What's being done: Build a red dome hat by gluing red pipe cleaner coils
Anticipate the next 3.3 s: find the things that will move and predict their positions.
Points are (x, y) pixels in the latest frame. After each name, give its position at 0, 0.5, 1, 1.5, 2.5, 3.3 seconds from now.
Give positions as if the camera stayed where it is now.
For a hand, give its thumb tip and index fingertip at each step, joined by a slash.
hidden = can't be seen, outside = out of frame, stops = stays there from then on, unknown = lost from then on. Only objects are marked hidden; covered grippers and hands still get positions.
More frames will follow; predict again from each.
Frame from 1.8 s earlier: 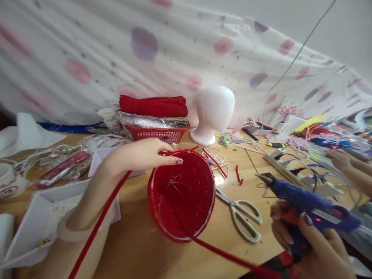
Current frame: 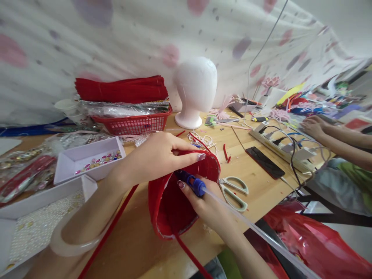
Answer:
red dome hat with pipe cleaner straps: (181, 194) (189, 166) (194, 181) (187, 188) (183, 197) (184, 199)
blue hot glue gun: (192, 183) (198, 188) (203, 193) (192, 186) (199, 178) (195, 182)
left hand: (201, 156)/(203, 153) (225, 216)/(229, 211) (214, 174)/(210, 145) (198, 155)/(189, 141) (178, 154)/(194, 145) (193, 152)/(194, 159)

